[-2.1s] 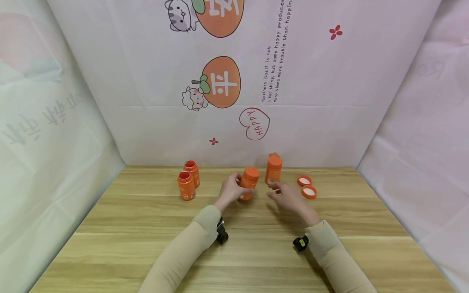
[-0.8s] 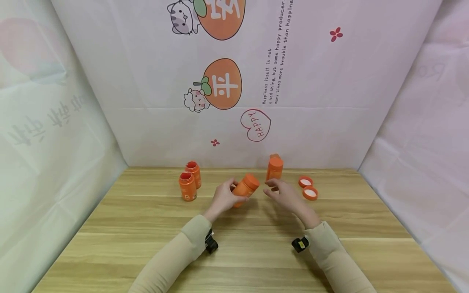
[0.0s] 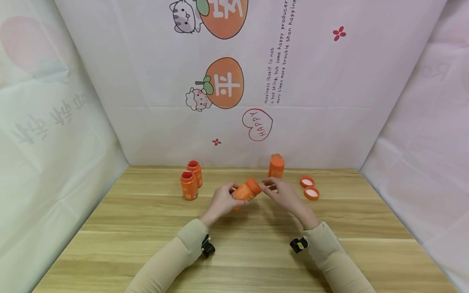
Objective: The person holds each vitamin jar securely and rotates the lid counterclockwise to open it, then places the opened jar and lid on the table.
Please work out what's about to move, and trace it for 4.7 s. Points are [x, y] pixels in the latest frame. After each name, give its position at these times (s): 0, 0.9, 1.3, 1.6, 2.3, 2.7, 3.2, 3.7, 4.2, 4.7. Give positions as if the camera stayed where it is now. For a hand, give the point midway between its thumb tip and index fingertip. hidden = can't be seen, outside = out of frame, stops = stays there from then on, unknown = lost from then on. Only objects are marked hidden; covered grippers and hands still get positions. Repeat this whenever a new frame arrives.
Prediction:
orange jar lid: [254, 186] [258, 192] [259, 194] stops
right hand: [266, 185] [259, 185] [258, 188] stops

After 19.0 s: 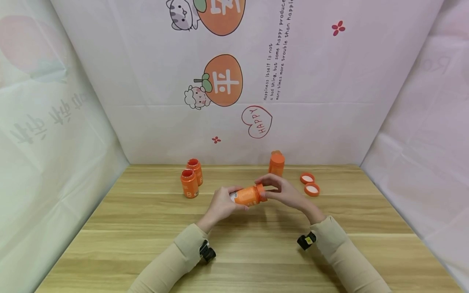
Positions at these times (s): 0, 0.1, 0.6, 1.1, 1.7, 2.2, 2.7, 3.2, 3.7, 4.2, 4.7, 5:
orange vitamin jar: [245, 196] [245, 196] [246, 197] [246, 197] [245, 196] [245, 196] [245, 194] [243, 193] [239, 193] [235, 192] [229, 191] [225, 192]
left hand: [251, 199] [251, 198] [252, 199] [252, 199] [251, 199] [251, 199] [250, 198] [249, 197] [245, 194] [240, 193] [235, 193] [231, 193]

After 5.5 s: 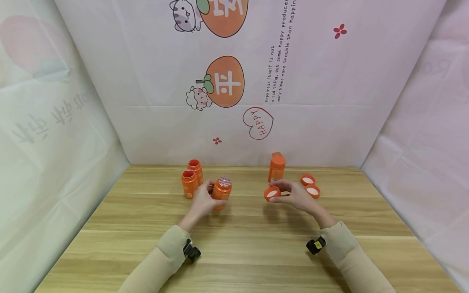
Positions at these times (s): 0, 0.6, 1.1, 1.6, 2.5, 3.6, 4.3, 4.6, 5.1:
orange vitamin jar: [221, 193] [216, 193] [211, 195] [206, 197] [199, 199] [189, 200] [186, 199] stops
orange jar lid: [273, 194] [277, 198] [282, 201] [287, 202] [296, 203] [308, 205] [312, 205] [314, 205] [317, 204]
left hand: [228, 194] [222, 194] [218, 194] [213, 196] [204, 198] [194, 199] [190, 198] stops
right hand: [275, 192] [279, 198] [284, 200] [290, 201] [299, 201] [311, 204] [315, 205] [317, 204] [320, 204]

